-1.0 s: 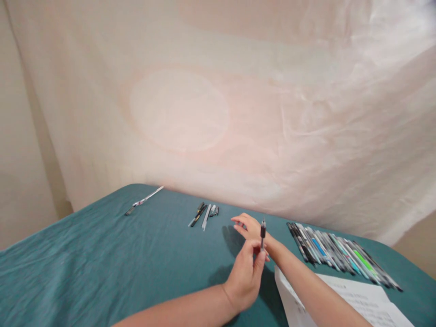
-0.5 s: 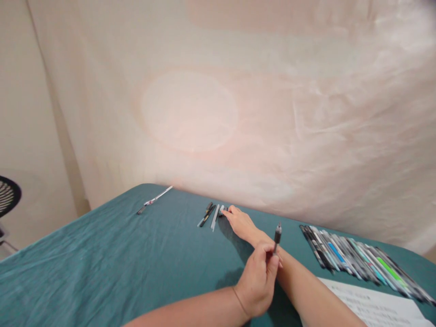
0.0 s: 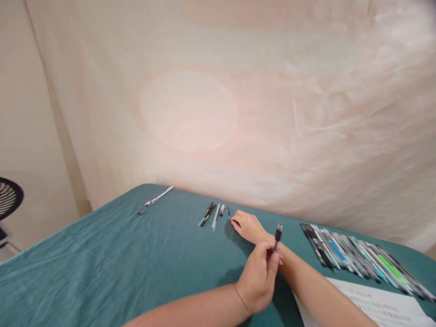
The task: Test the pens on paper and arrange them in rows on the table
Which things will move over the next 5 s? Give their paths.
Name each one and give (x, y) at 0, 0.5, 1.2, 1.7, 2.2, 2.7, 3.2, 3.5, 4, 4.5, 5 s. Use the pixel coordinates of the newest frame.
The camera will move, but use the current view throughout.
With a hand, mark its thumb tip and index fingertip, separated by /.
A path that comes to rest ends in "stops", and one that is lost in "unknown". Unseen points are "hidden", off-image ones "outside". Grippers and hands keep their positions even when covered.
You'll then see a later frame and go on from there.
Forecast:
clear pen with black grip: (277, 247) (277, 241) (298, 253) (305, 259) (304, 259) (305, 261) (301, 259) (302, 260) (303, 261) (302, 264) (386, 293)
small metal pen tip cone: hidden hidden (331, 232) (334, 248) (335, 252) (336, 256) (332, 254) (333, 258) (340, 269) (347, 280) (353, 291)
left hand: (276, 256)/(280, 256) (276, 252)/(279, 252) (292, 265)/(296, 265) (295, 268)/(301, 269) (294, 267)/(301, 267) (295, 267)/(301, 268) (293, 267)/(299, 267) (293, 266)/(298, 267) (292, 267)/(296, 267) (298, 272)/(300, 269) (326, 320)/(334, 300)
right hand: (234, 222)/(232, 224) (265, 231)/(264, 233) (343, 240)/(330, 234) (341, 251)/(331, 250) (335, 252)/(334, 259) (340, 262)/(333, 253) (336, 260)/(328, 251) (339, 259)/(339, 268) (341, 261)/(338, 267) (324, 264)/(324, 267) (357, 296)/(348, 296)

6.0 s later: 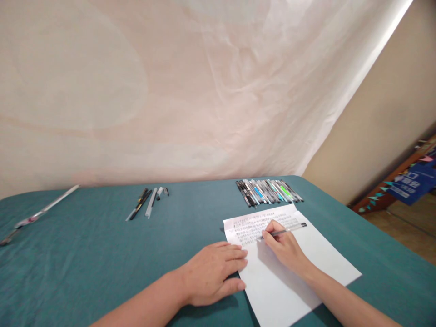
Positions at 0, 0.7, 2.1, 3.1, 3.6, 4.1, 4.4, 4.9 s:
small metal pen tip cone: (260, 238) (261, 238) (262, 238) (263, 238) (264, 234) (258, 228) (256, 226) (260, 227)
clear pen cap with black clip: (167, 191) (167, 191) (167, 191) (167, 191) (167, 191) (181, 199) (190, 205) (206, 216)
left hand: (244, 288)/(256, 267) (245, 288)/(257, 267) (245, 287)/(255, 267) (245, 287)/(254, 267) (236, 269)/(241, 260) (166, 197)/(174, 195) (167, 196)/(170, 199) (209, 218)/(209, 212)
right hand: (266, 233)/(269, 239) (266, 233)/(269, 240) (267, 232)/(270, 239) (267, 233)/(271, 240) (268, 231)/(271, 239) (265, 232)/(263, 231) (265, 232)/(261, 230) (271, 231)/(267, 228)

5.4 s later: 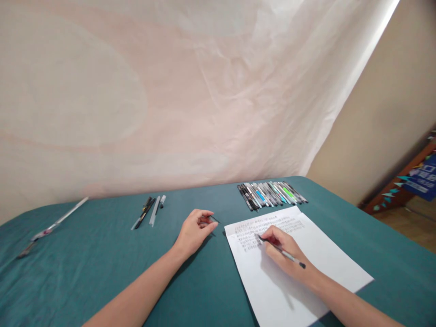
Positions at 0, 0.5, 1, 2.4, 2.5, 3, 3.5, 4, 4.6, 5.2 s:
clear pen with black grip: (281, 251) (277, 255) (276, 250) (271, 262) (270, 262) (244, 228) (232, 231) (215, 227) (236, 198) (233, 198)
small metal pen tip cone: (258, 236) (257, 235) (250, 228) (237, 244) (237, 245) hidden hidden hidden hidden hidden
clear pen cap with black clip: (213, 218) (221, 224) (225, 226) (230, 242) (231, 243) (219, 225) (211, 225) (202, 219) (231, 192) (229, 191)
left hand: (216, 223)/(214, 216) (225, 229)/(223, 223) (223, 224)/(225, 226) (236, 243)/(231, 242) (236, 243)/(231, 241) (217, 223)/(217, 223) (210, 222)/(210, 222) (198, 213)/(199, 211) (193, 212)/(193, 211) (186, 220)/(188, 218)
right hand: (267, 246)/(265, 242) (270, 252)/(259, 252) (265, 246)/(255, 241) (258, 258)/(255, 257) (258, 259)/(254, 258) (261, 248)/(255, 238) (259, 243)/(259, 240) (232, 233)/(235, 239) (243, 204)/(248, 208) (217, 213)/(225, 219)

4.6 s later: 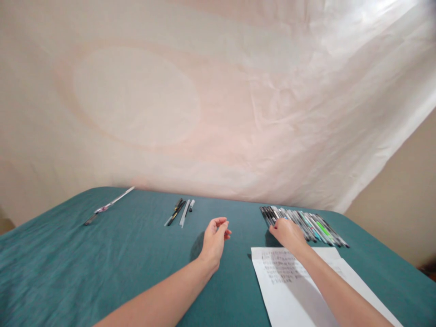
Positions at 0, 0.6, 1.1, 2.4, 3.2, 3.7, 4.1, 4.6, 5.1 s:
frosted white pen barrel: (185, 213) (185, 213) hidden (223, 230) (223, 249) (223, 232) (224, 219) (202, 211) (206, 212)
thin ink refill: (184, 218) (184, 218) hidden hidden hidden (231, 226) (233, 219) stops
left hand: (228, 223)/(226, 221) (218, 228)/(220, 226) (188, 213)/(193, 213) (223, 249)/(229, 250) (224, 258)/(222, 251) (227, 242)/(227, 245) (231, 223)/(231, 224) (206, 209)/(208, 209) (212, 211)/(214, 210)
right hand: (274, 227)/(278, 232) (249, 229)/(256, 238) (213, 222)/(218, 228) (239, 244)/(230, 239) (236, 252)/(235, 253) (236, 243)/(236, 245) (237, 235)/(235, 241) (255, 225)/(250, 227) (253, 226)/(248, 228)

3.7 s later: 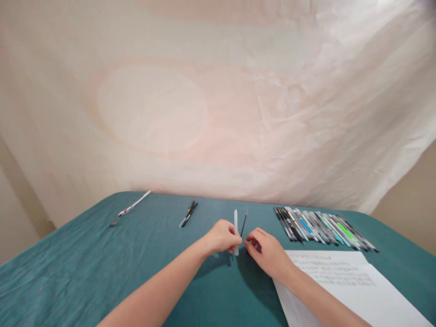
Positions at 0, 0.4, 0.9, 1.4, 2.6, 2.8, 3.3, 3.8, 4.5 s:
frosted white pen barrel: (236, 233) (237, 219) (214, 212) (218, 213) (232, 220) stops
thin ink refill: (243, 227) (245, 219) (247, 219) (246, 221) hidden hidden hidden hidden hidden
small black pen end plug: (203, 212) (203, 212) (203, 212) (203, 212) (248, 224) (256, 226) (255, 228) stops
left hand: (240, 243)/(240, 245) (243, 223)/(244, 225) (218, 210)/(219, 210) (224, 211)/(226, 211) (238, 221)/(238, 220) (240, 222)/(240, 221) (243, 224)/(242, 223) stops
right hand: (249, 243)/(249, 245) (250, 236)/(248, 242) (268, 226)/(263, 228) (266, 227)/(261, 229) (255, 239)/(252, 239) (259, 231)/(256, 229) (258, 231)/(256, 230) (257, 232)/(255, 230) (257, 229)/(256, 236)

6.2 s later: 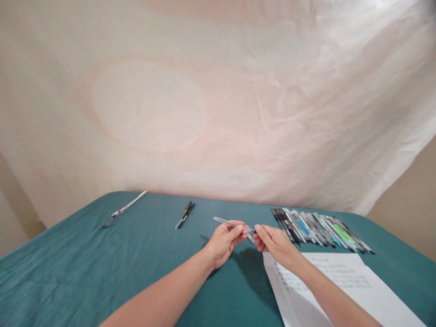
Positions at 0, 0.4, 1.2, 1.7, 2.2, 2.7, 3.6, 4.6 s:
frosted white pen barrel: (233, 224) (233, 225) (233, 224) (248, 230) (295, 242) (366, 288) (356, 290) (358, 289)
small black pen end plug: (254, 232) hidden hidden (250, 250) (311, 244) (405, 300) (387, 293) (390, 291)
left hand: (243, 227)/(243, 225) (243, 228)/(243, 225) (242, 227)/(243, 224) (251, 229)/(257, 237) (309, 318)/(310, 325) outside/(316, 326) unknown
right hand: (258, 228)/(256, 240) (258, 229)/(256, 240) (256, 231)/(257, 241) (262, 229)/(254, 228) (285, 244)/(275, 238) (334, 276)/(330, 276) (328, 284)/(333, 292) (328, 283)/(333, 292)

